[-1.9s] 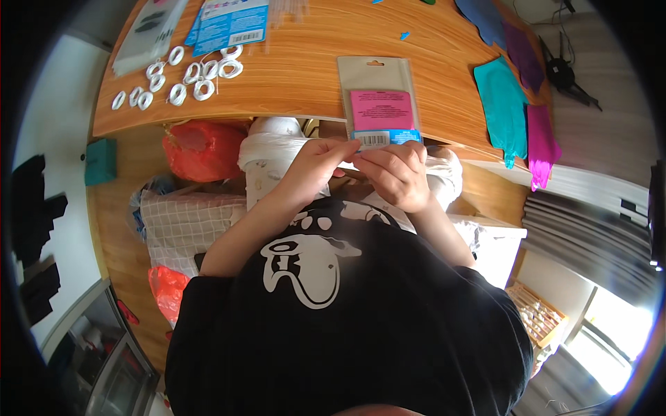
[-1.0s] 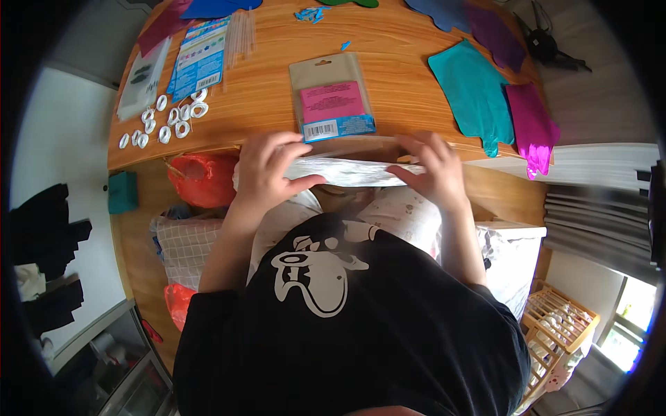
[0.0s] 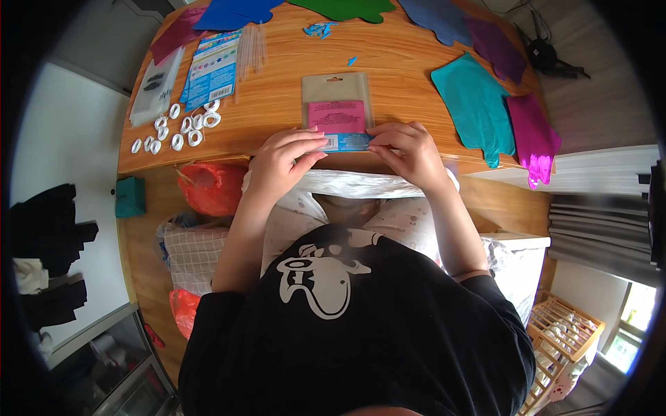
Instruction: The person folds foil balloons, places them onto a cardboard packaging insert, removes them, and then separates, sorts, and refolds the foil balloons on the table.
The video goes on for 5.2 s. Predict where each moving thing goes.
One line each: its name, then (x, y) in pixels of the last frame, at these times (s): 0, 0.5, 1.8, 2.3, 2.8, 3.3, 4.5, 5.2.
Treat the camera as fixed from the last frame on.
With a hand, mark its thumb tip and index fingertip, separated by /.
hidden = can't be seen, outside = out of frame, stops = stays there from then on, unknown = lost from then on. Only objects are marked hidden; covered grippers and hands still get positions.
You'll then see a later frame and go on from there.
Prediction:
clear balloon package with blue card: (336, 112) (337, 109) (340, 110) (340, 110) (526, 177) (473, 215) (431, 193) hidden
left hand: (320, 152)/(322, 141) (316, 144)/(322, 133) (350, 211)/(352, 174) (211, 199)/(215, 196) (210, 169)/(207, 166) (187, 161)/(190, 167) (184, 188)/(178, 172) (204, 199)/(196, 185)
right hand: (375, 152)/(377, 144) (377, 137)/(377, 130) (367, 210)/(351, 188) (377, 151)/(370, 126) (528, 201)/(532, 192) (471, 227)/(469, 231) (425, 207)/(426, 207) (456, 198)/(456, 194)

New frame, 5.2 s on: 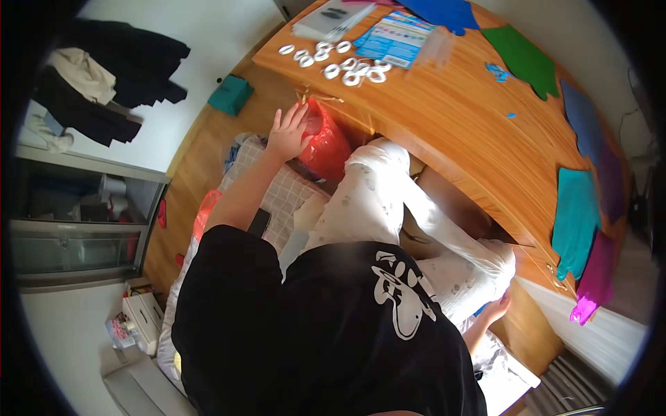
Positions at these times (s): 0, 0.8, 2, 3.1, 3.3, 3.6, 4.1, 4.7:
left hand: (306, 137)/(308, 121) (419, 205)/(430, 188) (354, 170)/(355, 162) (211, 167)/(280, 0) outside outside/(341, 1) (351, 5)/(346, 1) outside
right hand: (502, 291)/(504, 287) (443, 254)/(461, 237) (487, 286)/(494, 276) (472, 269)/(490, 253) (493, 248)/(501, 234) (457, 104)/(450, 86) (370, 6)/(370, 2) outside

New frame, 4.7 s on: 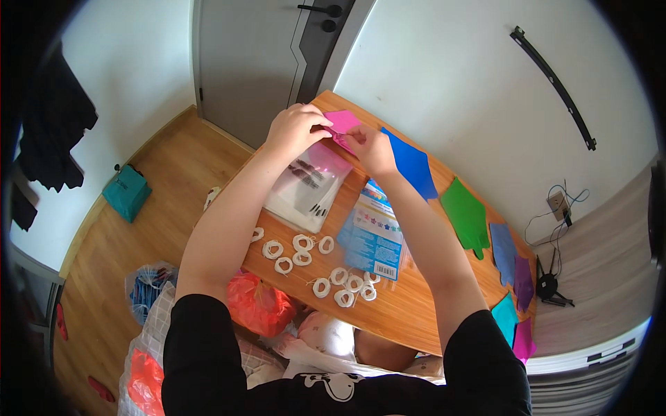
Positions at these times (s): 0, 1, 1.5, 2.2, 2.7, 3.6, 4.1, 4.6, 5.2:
pink foil balloon: (341, 127) (386, 109) (511, 246) (456, 355) stops
stack of pink foil balloons: (339, 129) (348, 128) (351, 121) (335, 131) (324, 133) (338, 130) (345, 129) stops
royal blue foil balloon: (413, 166) (413, 166) (413, 166) (413, 166) (413, 166) (413, 166) (413, 157) (432, 170) (513, 162)
left hand: (327, 135)/(327, 122) (320, 118)/(314, 117) (312, 118)/(308, 117) (307, 123)/(309, 116) (315, 130)/(314, 124) (305, 132)/(305, 130) (302, 115)/(296, 117) (394, 171)/(410, 158) (372, 156)/(371, 152)
right hand: (347, 137)/(351, 134) (440, 91)/(440, 94) (499, 294)/(498, 281) (441, 261)/(440, 251) (335, 131)/(335, 111) (386, 159)/(392, 153) (394, 173)/(399, 174) (405, 163)/(404, 167) (530, 151)/(524, 153)

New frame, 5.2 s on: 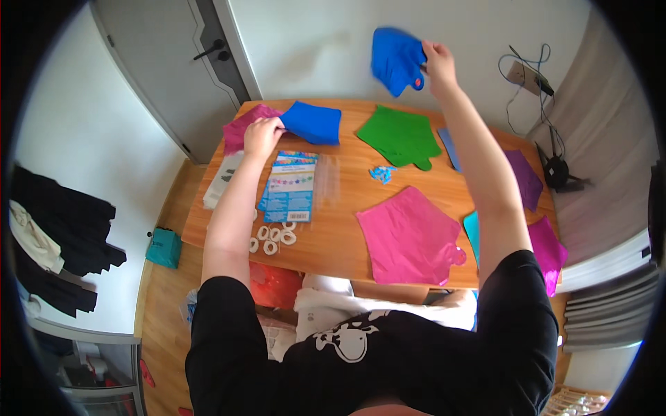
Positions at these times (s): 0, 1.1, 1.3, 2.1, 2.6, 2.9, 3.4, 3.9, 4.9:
royal blue foil balloon: (399, 60) (412, 240) stops
green foil balloon: (400, 135) (402, 132) (402, 131) (415, 122) (527, 129) (464, 203) (407, 241) stops
stack of green foil balloons: (400, 135) (400, 135) (402, 133) (410, 153) (415, 163) (400, 141) stops
pale blue foil balloon: (448, 148) (448, 148) (448, 148) (448, 148) (448, 148) (448, 148) (448, 148) (448, 148) (507, 153)
left hand: (284, 132)/(281, 130) (389, 168)/(384, 150) (392, 167)/(386, 148) (400, 163)/(402, 160) (390, 163)/(392, 161) (392, 162)/(387, 156) (398, 168)/(392, 156) (410, 178)/(409, 164) (447, 165)/(448, 158)
right hand: (423, 38)/(421, 44) (403, 167)/(401, 162) (403, 162)/(405, 156) (446, 108)/(445, 110) (587, 136)/(583, 135) (468, 257)/(468, 253) (445, 226)/(444, 216) (458, 168)/(461, 167) (559, 161)/(554, 162)

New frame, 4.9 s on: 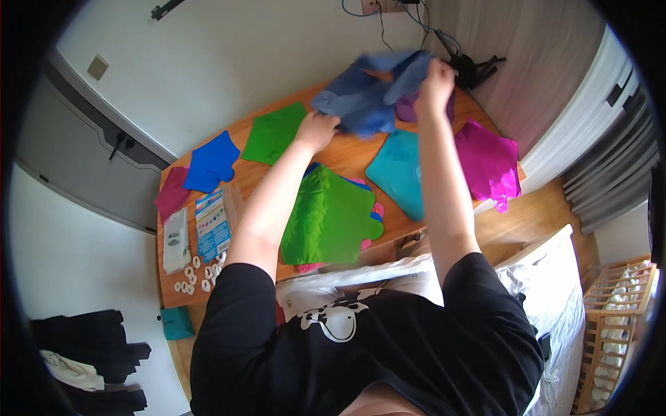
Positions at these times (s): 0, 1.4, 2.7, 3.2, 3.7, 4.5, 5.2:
pale blue foil balloon: (377, 85) (271, 248) stops
purple foil balloon: (408, 107) (408, 107) hidden hidden (589, 169) (335, 209) (327, 229)
left hand: (335, 130)/(333, 124) (340, 294)/(336, 290) unknown
right hand: (435, 57)/(433, 62) (408, 129)/(411, 119) unknown

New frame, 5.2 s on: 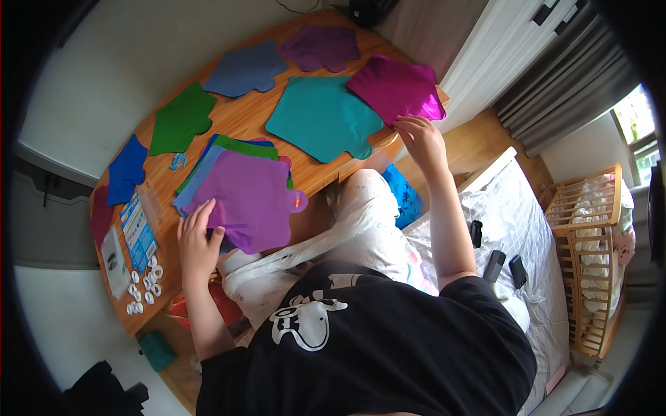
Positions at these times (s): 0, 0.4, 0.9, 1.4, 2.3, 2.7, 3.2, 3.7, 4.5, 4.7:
purple foil balloon: (245, 200) (231, 199) (231, 199) (231, 199) (231, 199) (231, 199) hidden hidden hidden hidden
magenta foil balloon: (398, 89) (398, 87) (408, 87) (520, 103) (285, 147) (213, 204) (215, 200) (205, 206) stops
stack of magenta foil balloons: (398, 89) (398, 89) (408, 91) (429, 99) (381, 84) stops
teal foil balloon: (323, 116) (323, 116) (323, 116) (323, 116) (323, 116) (323, 116) (323, 116) (322, 119) (510, 101) (540, 123)
stack of teal foil balloons: (323, 116) (323, 116) (323, 116) (323, 116) (323, 116) (323, 116) (323, 116) (322, 124) (322, 158) (325, 135)
left hand: (223, 222)/(211, 209) (366, 168)/(363, 142) (399, 111)/(401, 111) (378, 106)/(382, 103) (301, 260)/(302, 246) (251, 264)/(234, 241) (247, 240)/(230, 220) (325, 169)/(324, 150) (284, 154)/(284, 149) (283, 133)/(282, 129)
right hand: (397, 130)/(399, 122) (399, 119)/(402, 115) (426, 92)/(424, 95) (567, 119)/(562, 116) (303, 197)/(278, 187) (272, 237)/(256, 232) (335, 171)/(336, 160) (347, 149)/(350, 148) (543, 141)/(540, 131) (552, 157)/(550, 151)

